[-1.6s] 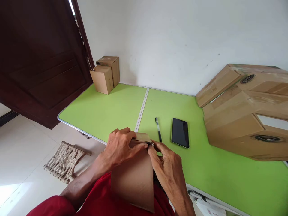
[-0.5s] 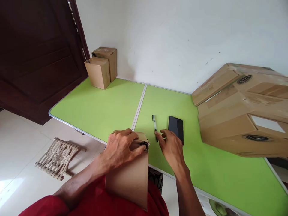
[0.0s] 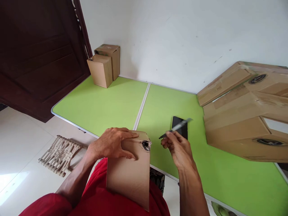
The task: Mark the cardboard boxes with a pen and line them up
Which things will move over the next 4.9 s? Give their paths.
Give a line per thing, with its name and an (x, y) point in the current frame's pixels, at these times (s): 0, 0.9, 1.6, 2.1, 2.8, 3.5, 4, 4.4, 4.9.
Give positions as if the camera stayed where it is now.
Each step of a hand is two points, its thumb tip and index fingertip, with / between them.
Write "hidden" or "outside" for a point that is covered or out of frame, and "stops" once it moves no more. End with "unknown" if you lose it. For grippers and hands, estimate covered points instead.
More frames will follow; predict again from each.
black and clear pen: (175, 128) (191, 169) (166, 120) (168, 129) stops
black smartphone: (180, 128) (180, 128) (180, 128) (180, 128) (185, 141) (161, 179) (156, 175) (161, 174) (212, 192)
plain cardboard box with a torn corner: (129, 170) (131, 171) (130, 165) (131, 163) (132, 171) (125, 171) (123, 172) (123, 172) (132, 171)
left hand: (134, 159)/(139, 136) (135, 154)/(139, 135) (134, 154)/(138, 136) (134, 153)/(138, 135) (135, 153)/(139, 135) (135, 155)/(138, 139) (132, 151)/(134, 140) (135, 154)/(138, 137) (134, 152)/(138, 135)
right hand: (165, 131)/(166, 136) (156, 150)/(152, 146) (159, 125)/(159, 132) (163, 128)/(170, 131) (177, 144)/(180, 146) (185, 188)/(149, 173) (191, 187)/(143, 169) (175, 177)/(147, 166) (225, 197)/(176, 173)

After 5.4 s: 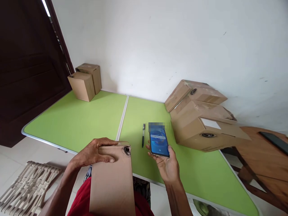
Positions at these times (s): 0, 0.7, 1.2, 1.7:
black smartphone: (159, 140) (156, 136) (155, 137) (153, 138)
plain cardboard box with a torn corner: (112, 179) (108, 178) (110, 178) (96, 156)
left hand: (115, 161)/(119, 145) (107, 148)/(109, 133) (99, 183)/(94, 160) (90, 176)/(87, 151)
right hand: (168, 143)/(156, 141) (159, 138)/(159, 141) (157, 143)/(161, 145) (115, 175)/(114, 156)

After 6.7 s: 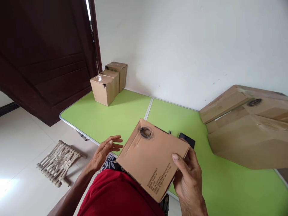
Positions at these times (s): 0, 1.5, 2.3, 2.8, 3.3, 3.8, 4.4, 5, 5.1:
black and clear pen: (170, 133) (168, 142) (179, 153) (160, 162) (160, 163) (174, 132) (160, 130) (161, 134) (161, 134)
cardboard box with a white label and printed text: (153, 159) (140, 184) (142, 185) (143, 187) (143, 186) (144, 183) stops
left hand: (114, 140)/(122, 138) (134, 169)/(129, 140) (137, 176)/(130, 139) (139, 174)/(132, 138) (139, 173)/(132, 138) (139, 174)/(132, 139) (139, 171)/(132, 140) stops
right hand: (172, 152)/(177, 140) (165, 147)/(166, 150) (178, 153)/(175, 154) (143, 158)/(141, 156) (144, 161)/(142, 162) (161, 132)/(159, 134) (157, 134)/(159, 134) (173, 146)/(192, 152) (172, 145)/(188, 150)

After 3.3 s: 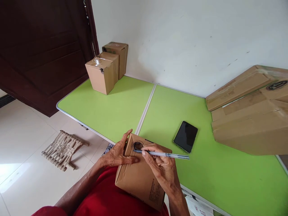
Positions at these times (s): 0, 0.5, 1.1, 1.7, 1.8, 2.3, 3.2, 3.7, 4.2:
black and clear pen: (162, 154) (179, 121) (161, 118) (163, 123) stops
black smartphone: (186, 137) (186, 137) (186, 137) (195, 133) (194, 132) (230, 158) (146, 168) (147, 168) (157, 168)
cardboard box with a white label and printed text: (142, 173) (145, 171) (148, 171) (148, 172) (148, 172) (149, 171) (165, 171) (169, 171) (171, 170)
left hand: (138, 161)/(132, 127) (139, 162)/(133, 129) (139, 159)/(132, 129) (139, 159)/(131, 128) (139, 158)/(131, 129) (141, 159)/(133, 129) (144, 167)/(137, 130) (145, 166)/(138, 130) (143, 163)/(136, 131)
right hand: (144, 150)/(142, 151) (164, 121)/(160, 123) (158, 122)/(161, 122) (174, 134)/(194, 139) (174, 133)/(190, 137) (204, 159)/(199, 151) (156, 164)/(134, 160) (156, 163)/(135, 159) (169, 168)/(147, 161)

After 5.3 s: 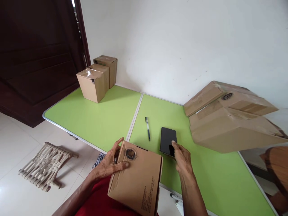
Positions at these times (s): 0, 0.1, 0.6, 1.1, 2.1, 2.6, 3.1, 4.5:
cardboard box with a white label and printed text: (136, 178) (136, 178) (135, 179) (108, 137) (89, 94) (85, 93) stops
long taped cardboard box with a corner hole: (231, 128) (231, 128) (231, 128) (231, 128) (231, 128) (231, 128) (231, 128) (164, 146)
left hand: (129, 164)/(123, 137) (129, 165)/(123, 137) (128, 167)/(122, 138) (95, 130)/(95, 113) (91, 101)/(78, 97) (107, 113)/(90, 106) (223, 127)/(197, 114) (132, 112)/(151, 103)
right hand: (171, 139)/(170, 143) (170, 140)/(169, 146) (166, 143)/(169, 149) (122, 143)/(124, 132) (97, 112)/(97, 103) (197, 136)/(205, 131) (287, 163)/(250, 151) unknown

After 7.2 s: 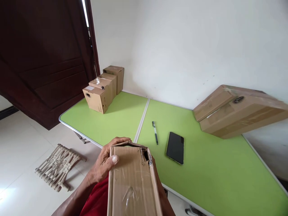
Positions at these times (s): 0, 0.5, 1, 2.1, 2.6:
black and clear pen: (155, 133) (155, 133) (156, 130) (202, 200) (187, 137)
long taped cardboard box with a corner hole: (134, 182) (128, 194) (137, 194) (137, 203) (135, 201)
left hand: (118, 155)/(129, 140) (120, 176)/(131, 158) (139, 173)/(145, 163) (138, 175)/(144, 166) (135, 176)/(141, 166)

